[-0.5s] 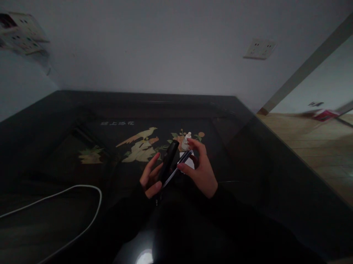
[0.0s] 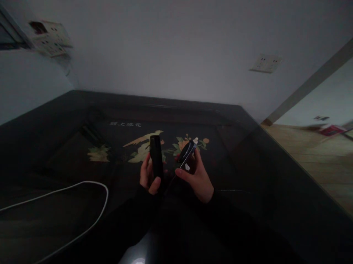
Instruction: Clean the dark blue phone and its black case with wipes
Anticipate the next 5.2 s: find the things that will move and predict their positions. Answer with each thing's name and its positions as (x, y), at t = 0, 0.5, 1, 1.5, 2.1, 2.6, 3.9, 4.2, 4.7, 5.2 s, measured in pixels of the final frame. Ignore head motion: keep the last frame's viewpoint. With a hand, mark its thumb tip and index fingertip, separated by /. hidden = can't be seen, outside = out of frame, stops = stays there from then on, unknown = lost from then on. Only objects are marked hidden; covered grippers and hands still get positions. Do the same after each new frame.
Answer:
dark blue phone: (184, 161) (174, 161) (171, 159) (171, 158) (169, 159) (173, 158) stops
black phone case: (157, 163) (151, 158) (155, 159) (151, 157) stops
left hand: (159, 175)/(148, 155) (144, 163)/(141, 150) (137, 166)/(140, 150) (131, 166)/(138, 152) (134, 165)/(136, 155) (162, 173)/(158, 173) (196, 185)/(193, 183) (195, 185)/(193, 183) (191, 181)/(187, 190) (197, 191)/(192, 189)
right hand: (175, 172)/(193, 142) (160, 163)/(168, 138) (154, 159)/(165, 140) (155, 157)/(166, 139) (152, 158)/(164, 142) (165, 171)/(166, 170) (194, 178)/(189, 190) (201, 157)/(199, 165) (196, 137)/(196, 138) (196, 138)/(194, 135)

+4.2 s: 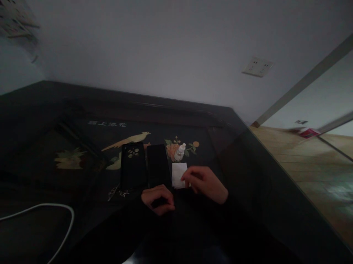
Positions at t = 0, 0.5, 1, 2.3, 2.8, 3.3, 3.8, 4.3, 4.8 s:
white wipe: (180, 175) (180, 175) (180, 175) (180, 175) (180, 175) (180, 175) (180, 175) (178, 177) (171, 211)
white dropper cap: (183, 147) (182, 147) (181, 147) (187, 165) (188, 141) (180, 148) stops
left hand: (175, 208)/(172, 206) (170, 202)/(166, 213) (178, 213)/(173, 211) (172, 202)/(172, 209) (171, 201)/(172, 209) (170, 201)/(170, 210) (166, 205)/(167, 214) (161, 219)/(162, 229) (157, 216)/(158, 200)
right hand: (183, 174)/(182, 181) (181, 146)/(181, 146) (181, 146)/(179, 143) (186, 163)/(185, 164) (187, 141)/(184, 138) (177, 147)/(175, 145) (184, 157)/(187, 157) (175, 182)/(180, 178) (165, 219)/(170, 210)

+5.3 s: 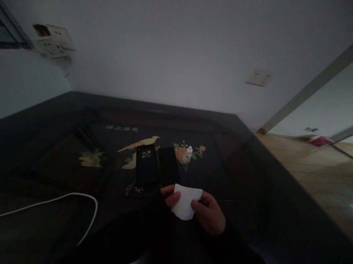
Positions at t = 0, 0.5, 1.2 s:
white wipe: (186, 202) (185, 207) (194, 202)
left hand: (179, 192)/(183, 193) (183, 199)/(180, 182) (137, 160)/(133, 152)
right hand: (192, 203)/(185, 198) (190, 211)/(188, 208) (194, 202)/(189, 197)

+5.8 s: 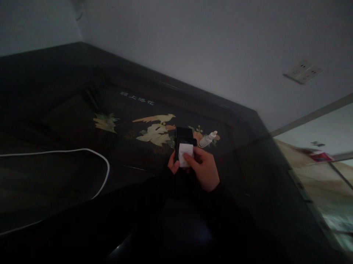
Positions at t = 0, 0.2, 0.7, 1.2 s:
white wipe: (186, 155) (185, 153) (187, 149) (190, 176)
right hand: (183, 156)/(182, 156) (184, 155)/(182, 154) (185, 152)/(184, 153) (190, 177)/(186, 175)

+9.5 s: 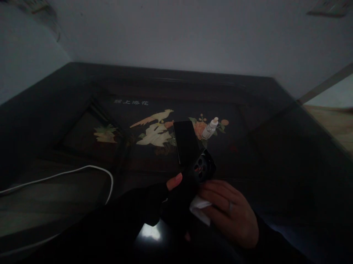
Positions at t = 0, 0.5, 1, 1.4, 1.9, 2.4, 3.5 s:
black phone case: hidden hidden (190, 199) (205, 216) stops
white wipe: (201, 210) (198, 229) (217, 178) (218, 171) stops
right hand: (200, 213)/(199, 215) (200, 218)/(199, 224) (223, 180)/(214, 178) (220, 175)/(212, 170) (219, 174)/(210, 169) (220, 175)/(210, 170) (222, 175)/(212, 170)

